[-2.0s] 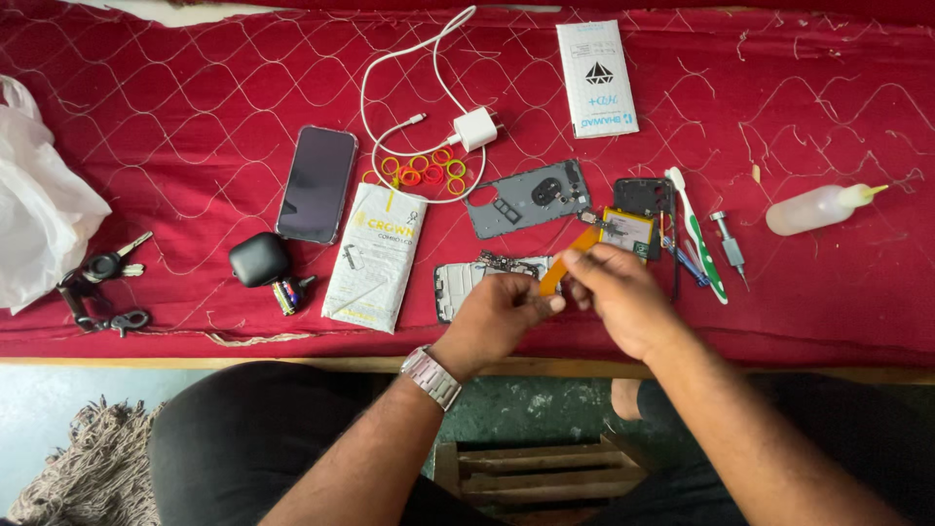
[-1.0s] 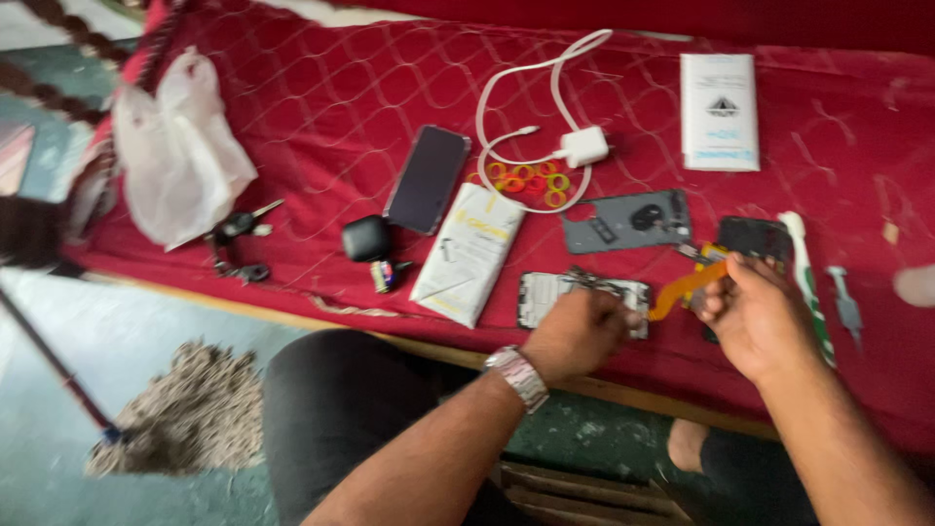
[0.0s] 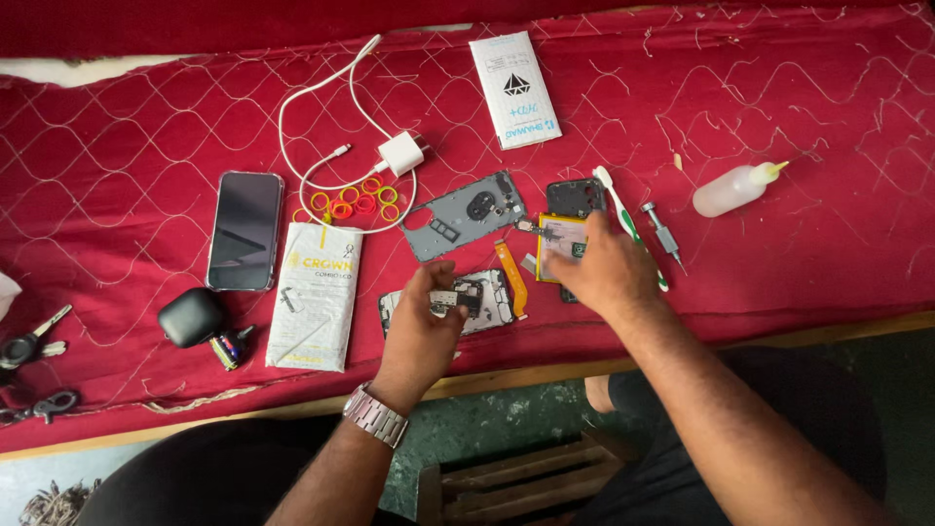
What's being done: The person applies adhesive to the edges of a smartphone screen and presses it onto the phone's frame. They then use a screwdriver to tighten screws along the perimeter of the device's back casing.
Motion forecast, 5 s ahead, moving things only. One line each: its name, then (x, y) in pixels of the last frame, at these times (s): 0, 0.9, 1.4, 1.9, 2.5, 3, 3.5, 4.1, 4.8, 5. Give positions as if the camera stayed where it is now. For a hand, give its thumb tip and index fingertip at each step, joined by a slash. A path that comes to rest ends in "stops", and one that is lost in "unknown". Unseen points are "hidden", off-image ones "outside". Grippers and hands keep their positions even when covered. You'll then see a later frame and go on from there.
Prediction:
yellow-edged phone battery: (564, 247) (491, 288) (472, 318) (470, 318) (466, 317) (465, 316) (476, 320) (474, 321) (339, 271) (341, 274)
green and white toothbrush: (628, 224) (628, 224) (618, 206) (619, 200) (504, 276) (520, 265) (533, 259) (506, 280) (620, 227) (620, 227)
phone screen assembly with metal backing: (447, 305) (447, 305) (447, 305) (447, 305) (447, 305) (447, 305) (447, 305) (447, 305) (447, 305) (424, 321)
small phone circuit board: (456, 297) hidden hidden hidden hidden hidden hidden hidden (397, 313) (397, 313)
left hand: (461, 304)/(450, 263) (474, 294)/(471, 259) (479, 297)/(474, 279) (474, 290)/(481, 276) (474, 292)/(483, 278) (471, 294)/(480, 278) (477, 301)/(491, 281) (475, 296)/(482, 277) (327, 256)/(318, 238) (329, 265)/(314, 242)
right hand: (549, 255)/(593, 225) (493, 311)/(496, 278) (625, 210)/(637, 191) (607, 205)/(614, 197) (507, 268)/(510, 263) (519, 256)/(522, 253) (530, 248)/(533, 245) (517, 265)/(520, 267) (506, 304)/(507, 246) (494, 341)/(483, 262)

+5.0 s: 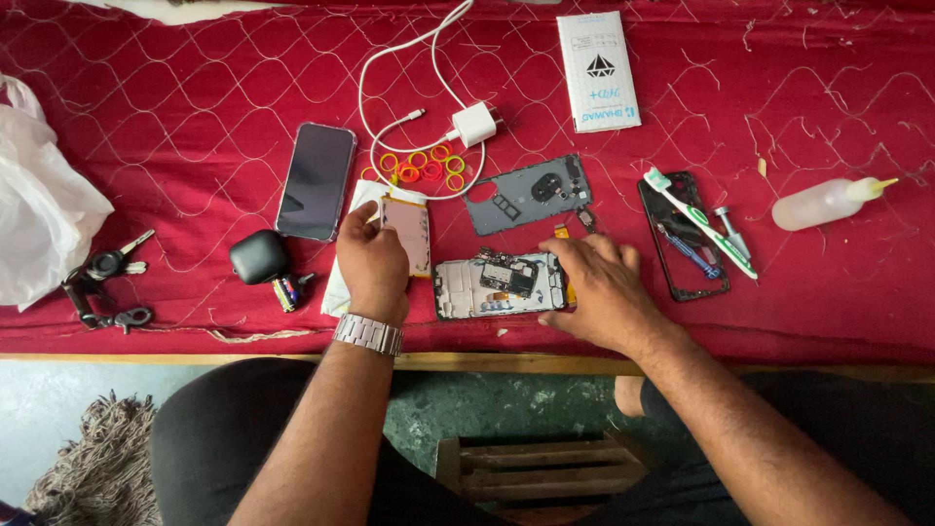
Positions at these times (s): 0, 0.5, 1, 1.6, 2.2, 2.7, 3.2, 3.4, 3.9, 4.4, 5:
phone screen assembly with metal backing: (500, 286) (526, 276) (548, 230) (533, 241) (511, 232) (507, 236) (514, 268) (532, 313) (510, 217) (476, 234) (471, 233)
left hand: (391, 228)/(379, 204) (379, 216)/(354, 201) (488, 234)/(478, 213) (496, 239)/(492, 227) (459, 202)/(478, 185) (450, 199)/(500, 183) (493, 225)/(538, 235) (534, 258)/(568, 290) (435, 197)/(494, 198) (480, 214)/(460, 196) (489, 217)/(447, 186)
right hand: (544, 324)/(544, 244) (592, 285)/(570, 273) (618, 241)/(560, 270) (596, 254)/(563, 265) (584, 270)/(559, 267) (576, 284)/(549, 280) (565, 266)/(571, 259) (592, 256)/(581, 235) (586, 266)/(578, 250) (558, 290)/(538, 284) (560, 290)/(546, 274)

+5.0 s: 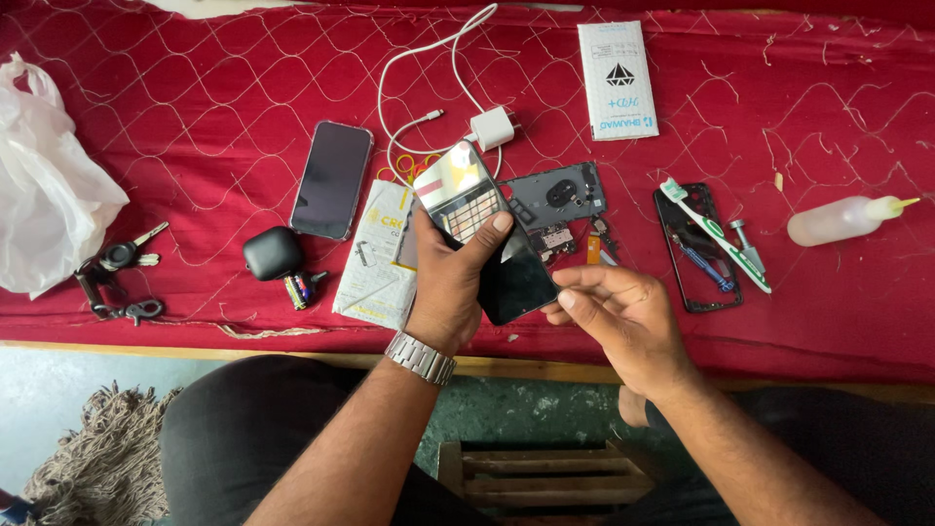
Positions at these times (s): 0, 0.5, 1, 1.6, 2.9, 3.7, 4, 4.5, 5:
phone screen assembly with metal backing: (485, 234) (485, 231) (488, 236) (494, 239) (540, 292) (505, 261) (507, 269) (532, 275) (528, 288)
squeeze bottle with yellow nozzle: (841, 221) (841, 221) (841, 221) (841, 221) (841, 221) (841, 221) (841, 221) (844, 196) (652, 198)
left hand: (504, 219)/(461, 186) (509, 221)/(464, 189) (517, 226)/(470, 193) (527, 236)/(485, 193) (556, 268)/(552, 231) (501, 224)/(503, 206) (471, 204)/(519, 209) (459, 201)/(553, 222) (441, 200)/(558, 223)
right hand: (571, 294)/(557, 278) (581, 283)/(558, 279) (564, 292)/(554, 291) (564, 307)/(558, 304) (586, 291)/(578, 256) (686, 212)/(725, 190) (802, 211)/(886, 226) (811, 187)/(856, 178) (642, 221)/(628, 173)

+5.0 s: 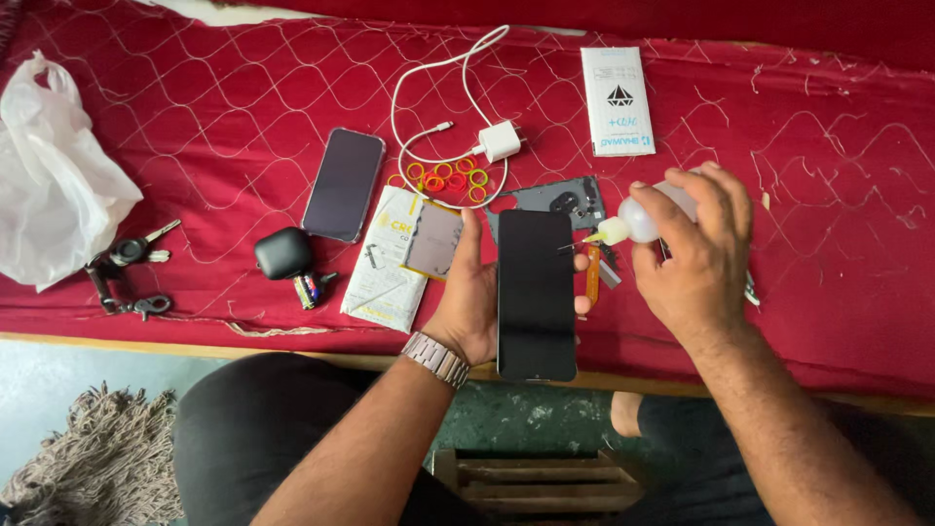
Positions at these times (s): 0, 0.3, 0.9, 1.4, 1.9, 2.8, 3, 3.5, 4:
phone screen assembly with metal backing: (536, 295) (532, 297) (529, 295) (531, 296) (529, 295) (542, 308) (544, 309) (545, 312) (549, 317)
squeeze bottle with yellow nozzle: (657, 212) (660, 184) (691, 158) (633, 246) (812, 245) stops
left hand: (456, 207)/(566, 234) (455, 207)/(570, 234) (450, 209)/(562, 230) (455, 210)/(564, 237) (459, 206)/(567, 239) (482, 217)/(582, 263) (484, 223)/(579, 265) stops
right hand: (644, 234)/(634, 189) (649, 198)/(625, 186) (675, 177)/(655, 172) (609, 265)/(627, 219) (790, 245)/(826, 230) (553, 341)/(547, 276) (570, 317)/(571, 249) (597, 293)/(589, 240) (556, 296)/(549, 232)

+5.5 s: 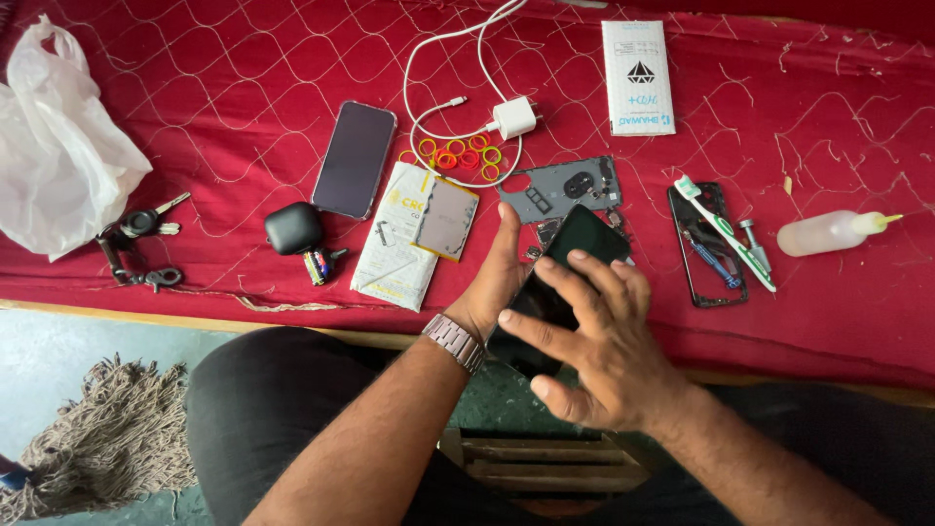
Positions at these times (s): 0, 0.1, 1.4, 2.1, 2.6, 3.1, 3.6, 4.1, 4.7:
phone screen assembly with metal backing: (557, 294) (556, 290) (537, 278) (519, 254) (518, 246) (530, 252) stops
squeeze bottle with yellow nozzle: (828, 232) (828, 232) (828, 232) (828, 232) (824, 234) (668, 220) (658, 238) (835, 216) (871, 250)
left hand: (496, 202)/(599, 246) (493, 201)/(601, 256) (467, 187)/(583, 226) (459, 175)/(561, 186) (464, 173)/(551, 180) (450, 177)/(567, 187) (450, 179)/(562, 188) (456, 176)/(567, 189) (458, 179)/(574, 192)
right hand: (531, 389)/(509, 321) (529, 409)/(504, 343) (605, 352)/(584, 284) (587, 396)/(566, 333) (790, 232)/(851, 248) (661, 241)/(668, 196) (638, 238)/(627, 209) (792, 217)/(837, 199) (740, 235)/(807, 209)

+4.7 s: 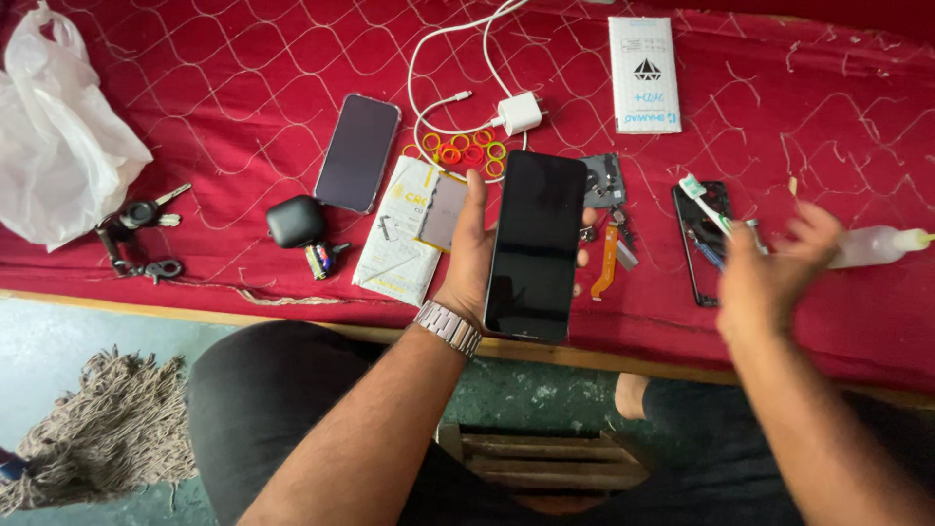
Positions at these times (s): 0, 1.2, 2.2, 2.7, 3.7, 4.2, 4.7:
phone screen assembly with metal backing: (535, 247) (527, 238) (543, 253) (553, 274) (542, 265) (532, 247) (512, 235)
left hand: (461, 169)/(575, 183) (456, 165)/(562, 174) (465, 180)/(582, 197) (490, 187)/(596, 245) (507, 180)/(581, 202) (486, 170)/(570, 188) (462, 169)/(546, 168)
right hand: (739, 229)/(806, 204) (538, 394)/(533, 332) (515, 401)/(498, 332) (565, 273)/(567, 200) (602, 263)/(608, 193) (594, 306)/(591, 225) (569, 391)/(556, 313)

